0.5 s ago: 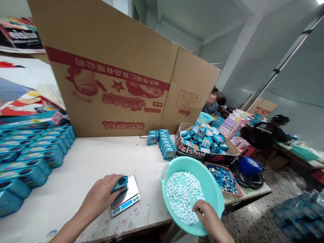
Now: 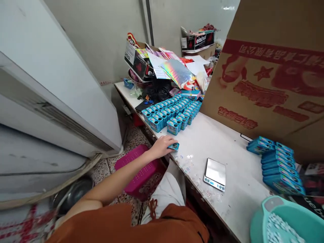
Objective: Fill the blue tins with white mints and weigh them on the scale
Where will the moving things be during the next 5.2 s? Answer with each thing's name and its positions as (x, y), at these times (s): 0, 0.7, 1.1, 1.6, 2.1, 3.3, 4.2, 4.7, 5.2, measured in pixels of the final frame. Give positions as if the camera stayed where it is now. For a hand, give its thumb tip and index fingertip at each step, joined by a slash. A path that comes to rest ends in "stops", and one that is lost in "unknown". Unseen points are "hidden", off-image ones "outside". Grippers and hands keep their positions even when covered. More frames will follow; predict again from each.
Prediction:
blue mint tin: (174, 146) (172, 130) stops
blue mint tin: (258, 147) (258, 147) (260, 148) (252, 152) (248, 179) (231, 171) (254, 203) (229, 172) (223, 168)
blue mint tin: (265, 142) (265, 142) (265, 142) (260, 149) (258, 177) stops
left hand: (174, 150)/(178, 144) (200, 143)/(205, 134) (261, 152)/(273, 140) (255, 154)/(267, 147) (248, 181)/(268, 176) (234, 176)/(231, 165) (255, 212)/(256, 196) (233, 179)/(229, 167) (224, 172)/(222, 161)

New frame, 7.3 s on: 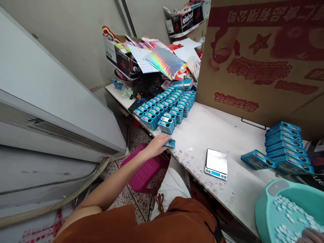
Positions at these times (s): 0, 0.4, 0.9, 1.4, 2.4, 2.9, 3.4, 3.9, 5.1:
blue mint tin: (170, 143) (165, 128) (162, 131) stops
blue mint tin: (258, 160) (258, 160) (258, 160) (243, 155) (219, 156) (219, 156) (219, 156) (274, 175) (237, 160)
left hand: (170, 147)/(174, 141) (164, 136)/(170, 126) (249, 165)/(256, 150) (242, 160)/(247, 152) (199, 151)/(199, 145) (195, 152)/(197, 148) (205, 160)/(203, 150) (265, 178)/(266, 166) (242, 171)/(232, 157)

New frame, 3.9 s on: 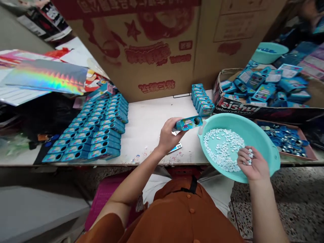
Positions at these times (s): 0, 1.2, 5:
blue mint tin: (189, 124) (172, 129) (130, 98)
left hand: (186, 129)/(183, 121) (177, 134)/(171, 130) (133, 95)/(134, 91)
right hand: (247, 148)/(251, 149) (253, 151)/(257, 152) unknown

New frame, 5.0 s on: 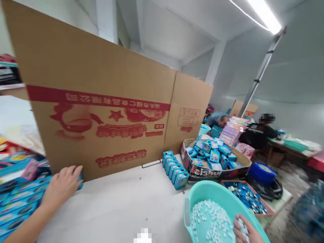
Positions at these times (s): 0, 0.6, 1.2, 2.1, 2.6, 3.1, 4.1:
blue mint tin: (181, 180) (181, 180) (179, 181) (176, 198) (178, 195) (177, 198) outside
small bunch of blue tins: (175, 169) (175, 169) (174, 171) (178, 185) (176, 181) stops
left hand: (85, 177)/(89, 169) (186, 183)/(181, 165) (182, 186)/(181, 170) (179, 200)/(180, 180) (176, 198)/(178, 187) (171, 207)/(173, 204) outside

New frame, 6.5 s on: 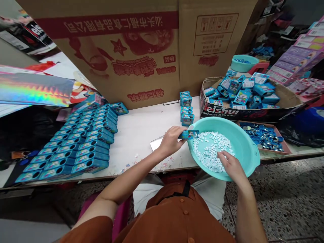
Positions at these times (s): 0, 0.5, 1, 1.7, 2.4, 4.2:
blue mint tin: (189, 134) (170, 137) (153, 141) (203, 128) (156, 138) (137, 146)
left hand: (187, 139)/(189, 132) (173, 142)/(168, 136) (157, 144)/(153, 141) (206, 134)/(204, 124) (159, 142)/(154, 138) (162, 182)/(170, 178)

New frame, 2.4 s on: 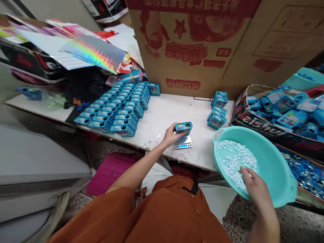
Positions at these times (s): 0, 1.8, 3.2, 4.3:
blue mint tin: (183, 128) (177, 130) (231, 141) (182, 132)
left hand: (187, 134)/(182, 128) (201, 173)/(203, 172) (223, 144)/(230, 137) (184, 135)/(178, 130)

